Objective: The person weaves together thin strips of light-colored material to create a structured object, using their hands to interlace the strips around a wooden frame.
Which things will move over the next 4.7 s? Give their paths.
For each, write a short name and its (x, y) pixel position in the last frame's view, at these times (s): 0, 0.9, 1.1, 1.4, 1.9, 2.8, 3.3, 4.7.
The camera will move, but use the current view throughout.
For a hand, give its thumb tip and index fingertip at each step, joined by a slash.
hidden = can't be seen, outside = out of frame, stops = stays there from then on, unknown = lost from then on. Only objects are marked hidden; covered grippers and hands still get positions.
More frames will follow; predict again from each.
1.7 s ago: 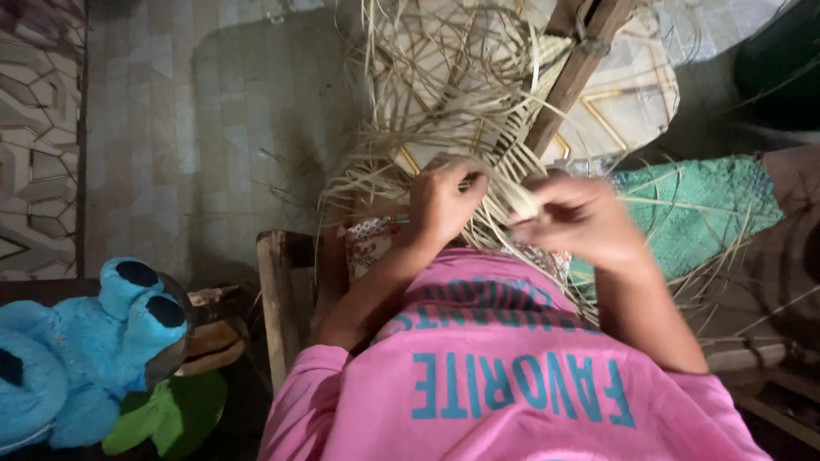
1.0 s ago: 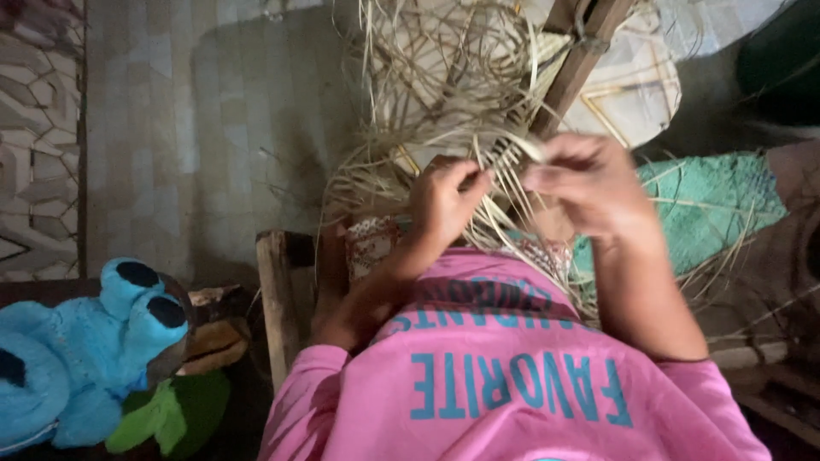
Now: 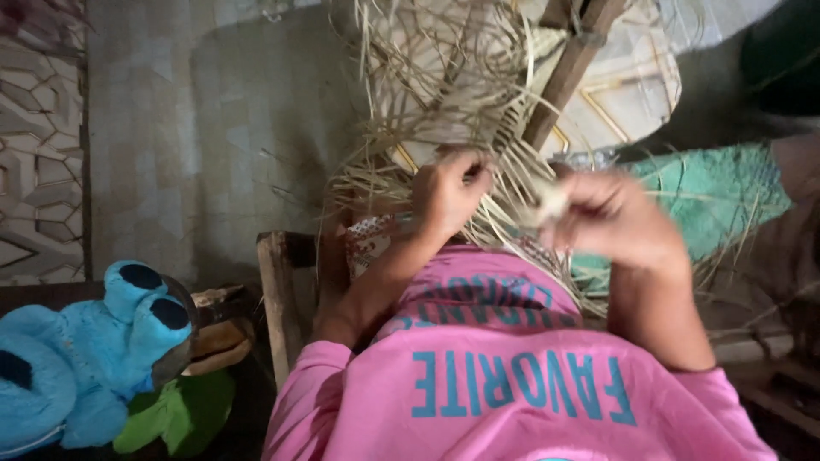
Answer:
right hand: (540, 240)/(538, 217) (484, 155)/(492, 146) (508, 146)/(520, 144) (504, 161)/(503, 151) (518, 174)/(517, 152) (506, 154)/(513, 147) (511, 171)/(517, 162) (505, 166)/(516, 157)

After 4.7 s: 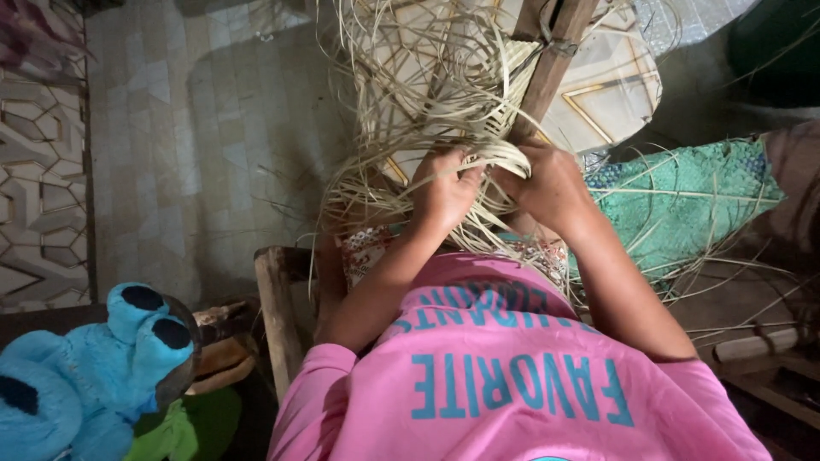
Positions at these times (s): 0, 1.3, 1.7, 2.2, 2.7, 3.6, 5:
pale straw strip weaving: (487, 154) (488, 151) (493, 138) (495, 140) (495, 142) (496, 135) hidden
left hand: (482, 167)/(473, 169) (483, 157)/(481, 155) (489, 152)/(477, 155) (496, 151)/(490, 151) (490, 151)/(481, 151) (497, 151)/(490, 138) unknown
right hand: (494, 172)/(504, 163) (502, 172)/(505, 162) (514, 152)/(528, 120) (522, 157)/(536, 140) (504, 161)/(511, 142) (520, 133)/(525, 130) unknown

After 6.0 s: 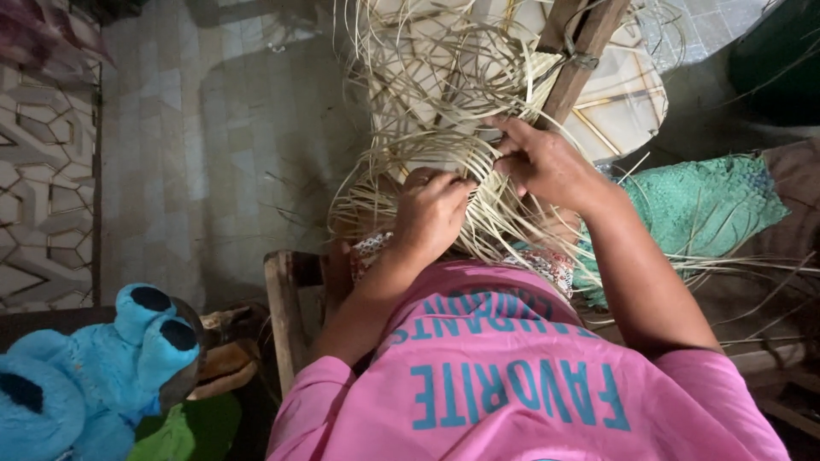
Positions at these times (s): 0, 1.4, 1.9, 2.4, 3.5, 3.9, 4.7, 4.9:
pale straw strip weaving: (484, 166) (505, 163) (501, 159) (509, 137) (490, 135) (482, 164) (478, 158) (479, 152)
left hand: (465, 195)/(474, 186) (503, 163)/(498, 156) (485, 198)/(486, 194) (505, 183)/(512, 134) (499, 167)/(498, 165) (412, 143)/(411, 135) (470, 175)/(467, 173) (467, 174)/(468, 174)
right hand: (505, 171)/(488, 127) (529, 150)/(516, 137) (518, 145)/(512, 136) (513, 149)/(518, 139) (517, 155)/(506, 149) (511, 152)/(499, 149) (495, 155)/(483, 149) (484, 135)/(478, 125)

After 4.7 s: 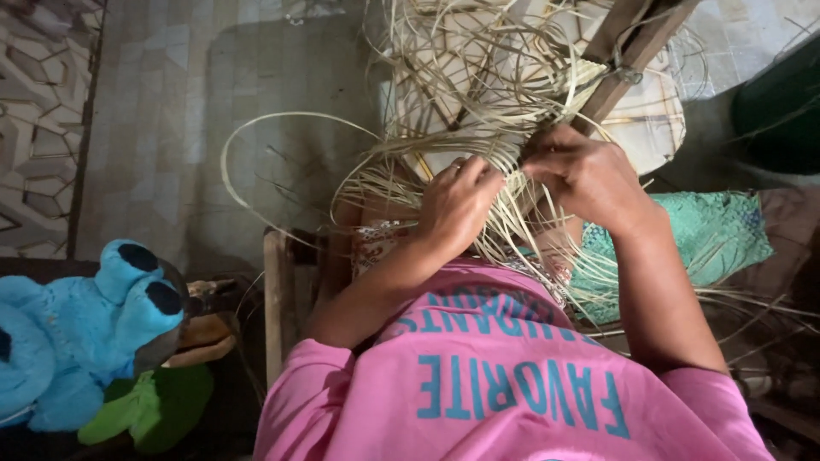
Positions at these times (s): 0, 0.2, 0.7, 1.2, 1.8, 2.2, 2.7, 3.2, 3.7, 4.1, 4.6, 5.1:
pale straw strip weaving: (512, 173) (513, 167) (526, 162) (525, 161) (517, 163) (518, 162) (512, 165) (515, 175) (504, 174) (512, 166) (510, 157) (505, 161)
left hand: (500, 189)/(496, 186) (498, 188)/(498, 188) (499, 180)/(498, 163) (505, 183)/(506, 178) (503, 178)/(504, 174) (502, 182)/(504, 180) (503, 182)/(503, 184) (501, 184)/(503, 181) (480, 176)/(491, 177) (497, 179)/(499, 178) (498, 180)/(502, 178) (495, 178)/(495, 176)
right hand: (531, 173)/(520, 166) (522, 151)/(517, 140) (576, 110)/(612, 70) (548, 165)/(533, 180) (536, 165)/(529, 176) (522, 184)/(527, 192) (520, 174)/(508, 165) (546, 230)/(539, 220) (502, 198)/(506, 192) (517, 198)/(510, 186) (506, 165)/(508, 154) (502, 167)/(501, 156)

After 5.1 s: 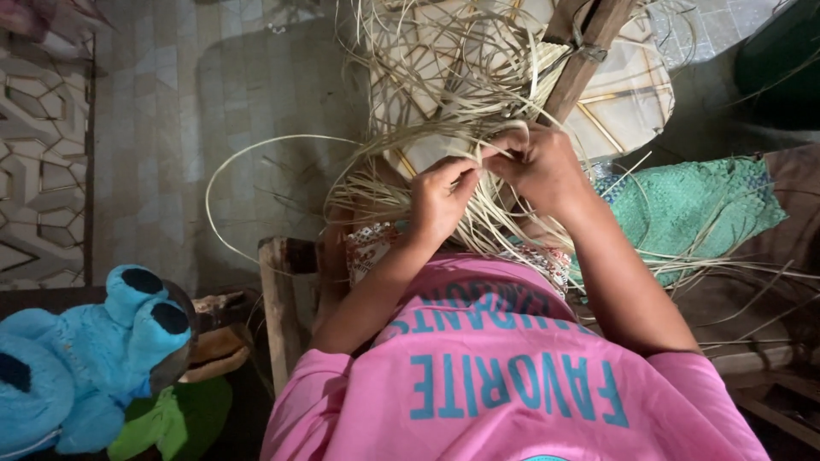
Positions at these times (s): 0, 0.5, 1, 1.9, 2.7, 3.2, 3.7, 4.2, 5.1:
pale straw strip weaving: (487, 156) (493, 159) (497, 156) (497, 158) (504, 156) (505, 158) (513, 157) (500, 154) (508, 154)
left hand: (479, 174)/(479, 172) (482, 173)/(481, 166) (485, 172)/(488, 167) (498, 171)/(484, 179) (490, 168)/(489, 169) (506, 167)/(494, 171) (500, 168)/(497, 166) (495, 163)/(491, 170) (502, 162)/(495, 165)
right hand: (485, 164)/(482, 152) (503, 203)/(499, 197) (497, 197)/(489, 186) (524, 171)/(518, 166) (519, 155)/(535, 143) (541, 164)/(551, 138) (536, 137)/(547, 123) (498, 157)/(517, 151) (529, 161)/(548, 146)

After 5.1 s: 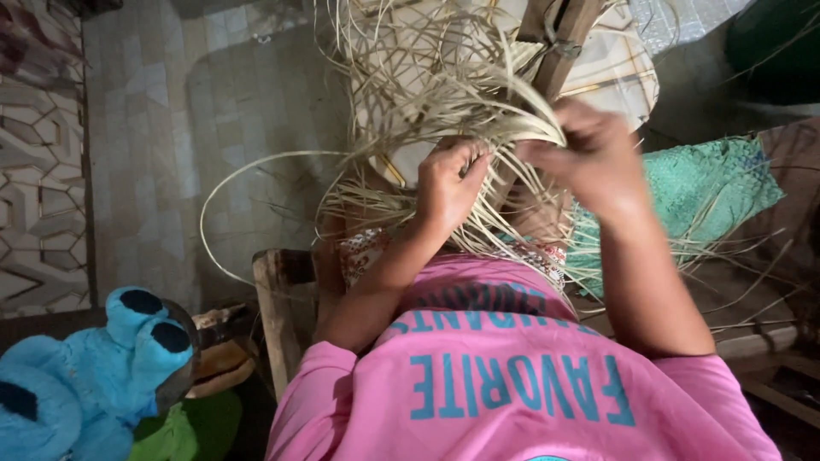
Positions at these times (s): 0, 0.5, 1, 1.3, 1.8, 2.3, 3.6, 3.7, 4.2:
pale straw strip weaving: (493, 151) (495, 149) (496, 137) (492, 147) (503, 149) (499, 141) (502, 137) stops
left hand: (489, 159)/(482, 162) (494, 152)/(486, 159) (492, 165)/(483, 165) (491, 161)/(487, 153) (503, 152)/(495, 149) (496, 160)/(489, 152) (502, 151)/(494, 139) (500, 147)/(488, 137) (499, 141)/(493, 127)
right hand: (514, 158)/(532, 141) (552, 145)/(557, 133) (504, 144)/(501, 140) (508, 162)/(516, 145) (554, 153)/(571, 138) (526, 150)/(523, 145) (526, 135)/(536, 145) (524, 138)/(537, 128) (514, 139)/(520, 121)

